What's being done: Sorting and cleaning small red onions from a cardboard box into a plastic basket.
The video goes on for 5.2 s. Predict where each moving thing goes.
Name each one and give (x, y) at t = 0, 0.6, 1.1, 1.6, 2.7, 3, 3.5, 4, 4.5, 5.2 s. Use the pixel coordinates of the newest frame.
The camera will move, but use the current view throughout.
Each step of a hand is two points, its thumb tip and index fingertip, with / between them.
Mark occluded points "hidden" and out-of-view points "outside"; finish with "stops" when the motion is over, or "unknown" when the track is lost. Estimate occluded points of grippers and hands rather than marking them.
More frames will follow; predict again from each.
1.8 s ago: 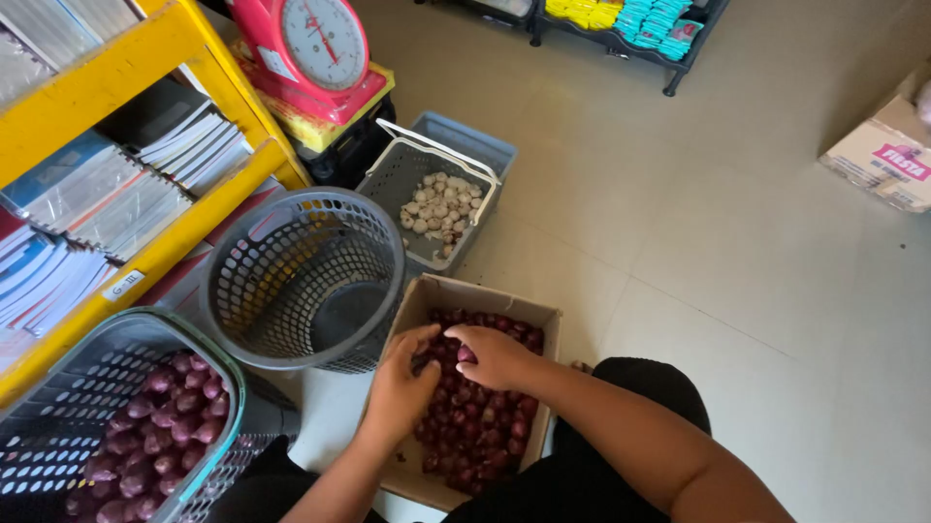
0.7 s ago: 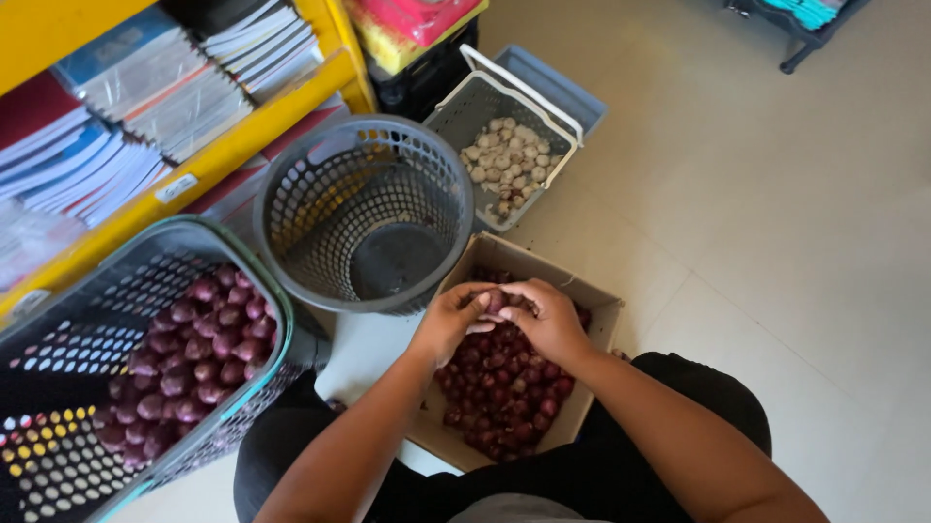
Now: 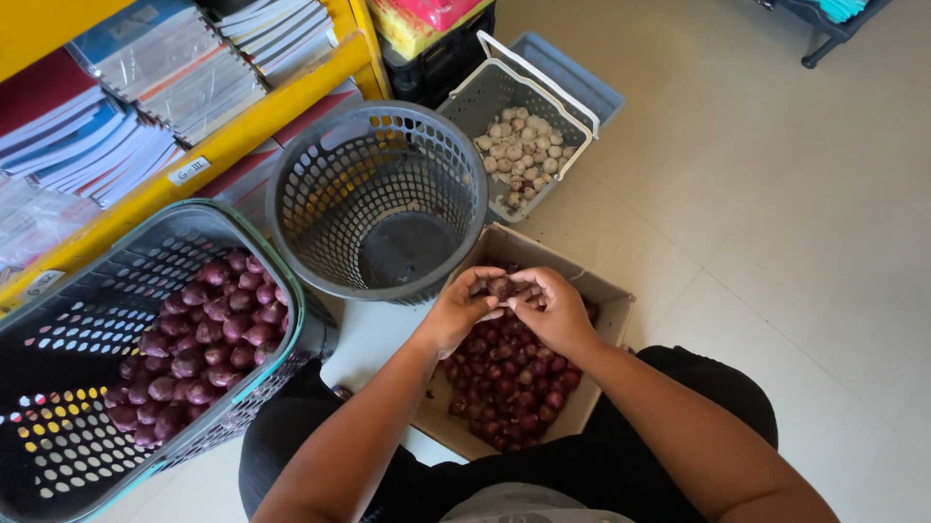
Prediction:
small dark red onion: (500, 288) (516, 280) (514, 287) (508, 291) (448, 259) (383, 243) (381, 245) stops
left hand: (497, 299)/(501, 275) (496, 300)/(495, 264) (501, 309)/(495, 275) (515, 313)/(507, 284) (472, 264)/(466, 239) (397, 244)/(393, 222) (430, 271)/(430, 258) (429, 256)/(431, 247) (519, 294)/(522, 288) (445, 239)/(439, 238)
right hand: (512, 302)/(513, 280) (503, 276)/(503, 264) (503, 290)/(501, 284) (520, 280)/(515, 279) (514, 289)/(529, 289) (532, 299)/(540, 293) (561, 368)/(530, 337) (542, 333)/(535, 320) (518, 318)/(514, 287) (515, 225)/(518, 224)

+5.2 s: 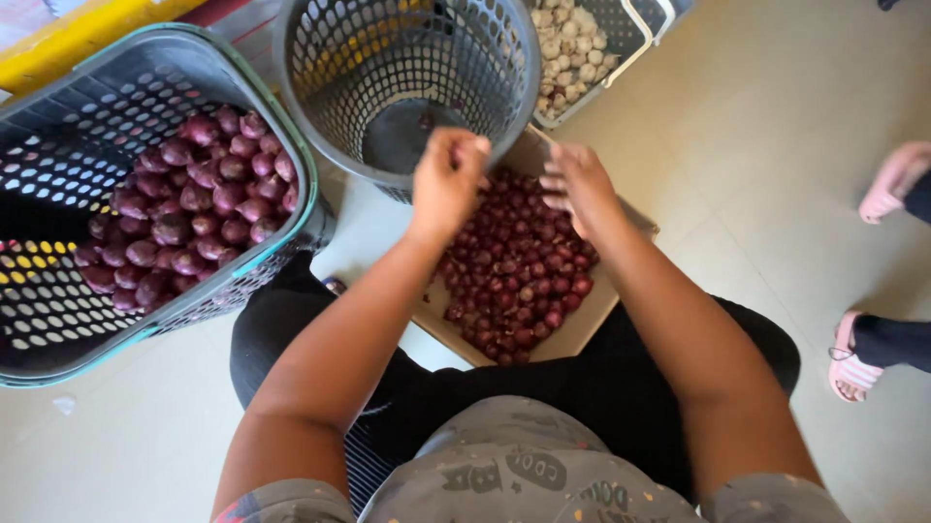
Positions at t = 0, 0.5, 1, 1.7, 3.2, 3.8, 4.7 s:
round grey plastic basket: (407, 80) (433, 72) (530, 54) (564, 63) (564, 95) stops
left hand: (482, 146)/(474, 144) (360, 103)/(359, 91) (392, 120)/(397, 109) (426, 145)/(429, 134) (493, 189)/(490, 192) (496, 204)/(490, 197) (530, 212)/(526, 174)
right hand: (557, 148)/(556, 149) (506, 163)/(511, 159) (591, 166)/(624, 125) (599, 145)/(615, 147) (542, 225)/(540, 216) (554, 282)/(544, 266) (548, 200)/(539, 174)

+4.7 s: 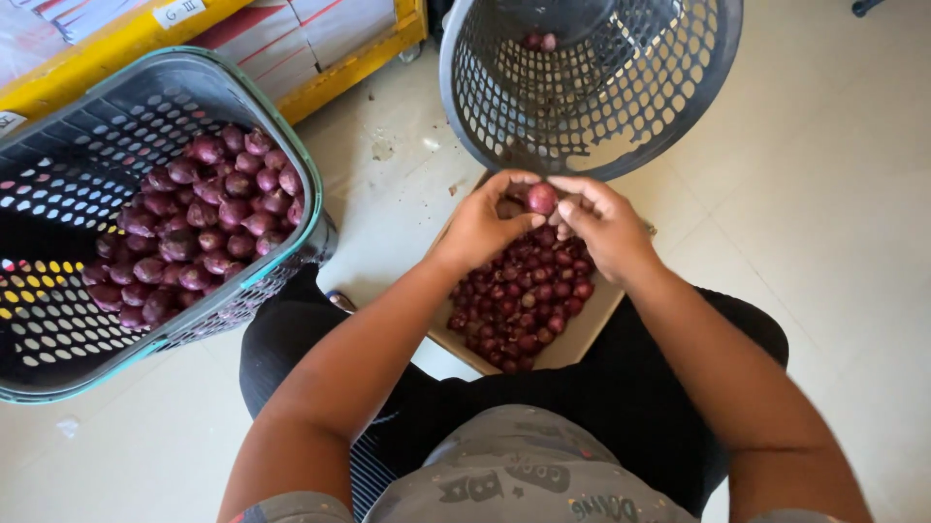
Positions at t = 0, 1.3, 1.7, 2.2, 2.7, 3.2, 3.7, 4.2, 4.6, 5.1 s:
small red onion: (541, 198) hidden hidden hidden hidden (540, 57) stops
small red onion: hidden hidden hidden hidden hidden (612, 239) (583, 208) (583, 81) stops
left hand: (542, 221)/(538, 181) (496, 202)/(498, 188) (511, 215)/(510, 200) (508, 194)/(508, 178) (494, 206)/(494, 192) (541, 228)/(549, 207) (546, 213)/(544, 191) (515, 190)/(508, 164) (518, 197)/(512, 174) (513, 207)/(509, 193)
right hand: (561, 208)/(550, 181) (543, 223)/(540, 216) (570, 311)/(553, 305) (568, 328)/(554, 319) (536, 279)/(536, 256) (540, 251)/(555, 218) (555, 202)/(559, 202) (558, 204)/(563, 204) (564, 225)/(564, 220) (568, 310)/(565, 293)

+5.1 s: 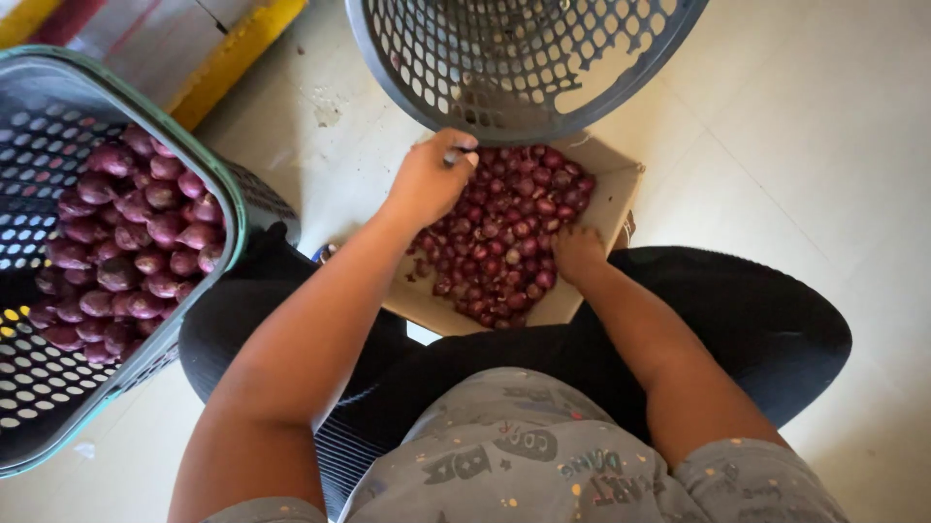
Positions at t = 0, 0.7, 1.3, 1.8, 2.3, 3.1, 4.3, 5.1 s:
small red onion: hidden hidden hidden (528, 171) (517, 171) (517, 180) (517, 172) (493, 87)
left hand: (472, 158)/(467, 144) (480, 161)/(475, 148) (478, 165)/(475, 155) (530, 192)/(533, 151) (528, 182)/(525, 159) (494, 163)/(498, 156) (502, 156)/(500, 150) (494, 154)/(490, 141)
right hand: (562, 256)/(557, 239) (538, 276)/(527, 260) (536, 247)/(534, 234) (551, 160)/(541, 158) (535, 171)/(538, 152) (508, 198)/(515, 164) (511, 185)/(511, 141) (542, 232)/(545, 222)

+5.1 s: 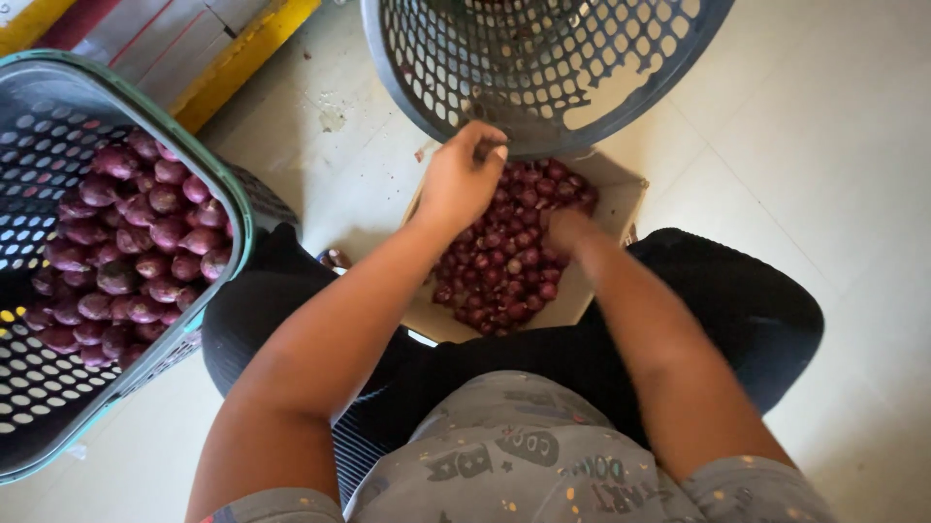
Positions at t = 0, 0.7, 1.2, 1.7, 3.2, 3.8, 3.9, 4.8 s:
cardboard box of small red onions: (519, 240) (519, 240) (519, 240) (519, 240) (484, 220) (497, 221) stops
small red onion: (503, 81) outside outside outside outside outside outside hidden
small purple-red onion: hidden hidden (526, 170) (541, 141) hidden hidden hidden hidden
left hand: (501, 149)/(497, 137) (505, 154)/(502, 144) (526, 181)/(532, 143) (547, 174)/(543, 122) (421, 238)/(388, 244) (467, 207)/(459, 219) (463, 207)/(456, 217) (469, 216)/(459, 211)
right hand: (544, 230)/(546, 220) (550, 295)/(537, 268) (532, 161)/(521, 174) (555, 160)/(554, 139) (548, 181)/(548, 151) (568, 185)/(569, 152) (569, 196)/(568, 172) (546, 217)/(543, 210)

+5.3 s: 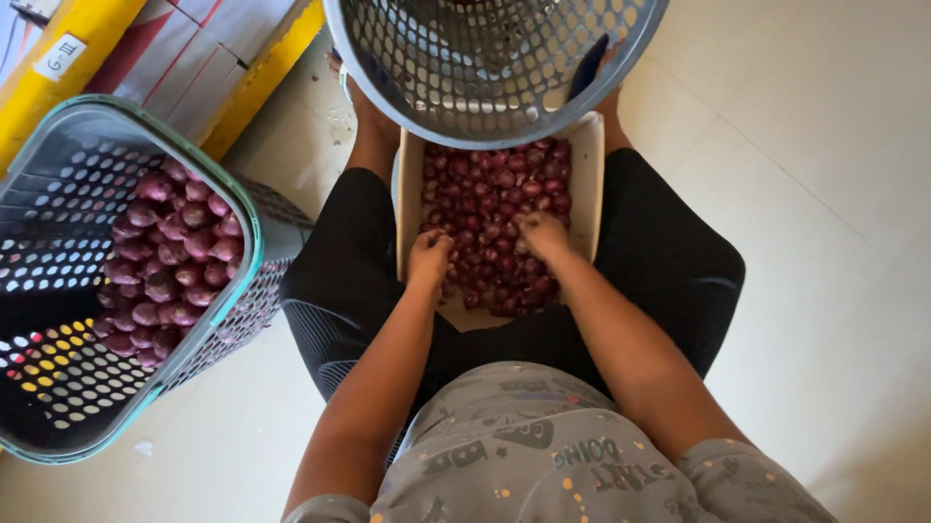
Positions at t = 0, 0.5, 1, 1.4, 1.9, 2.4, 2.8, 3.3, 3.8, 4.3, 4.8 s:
small red onion: hidden hidden hidden hidden (494, 216) hidden hidden hidden hidden (470, 173) (484, 135)
left hand: (449, 238)/(444, 230) (475, 103)/(462, 105) (471, 206)/(476, 213) (494, 213)/(486, 210) (488, 197)/(494, 196) (486, 204)/(494, 206) (404, 220)/(405, 213) (330, 202)/(324, 198) (349, 215)/(347, 211) (472, 177)/(476, 166) (475, 117)/(491, 135)
right hand: (518, 222)/(520, 219) (516, 254)/(530, 220) (527, 253)/(535, 241) (541, 231)/(541, 230) (510, 205)/(500, 202) (518, 257)/(519, 221) (593, 237)/(612, 240) (675, 202)/(678, 198) (655, 191)/(657, 186) (543, 230)/(545, 225) (520, 259)/(518, 246)

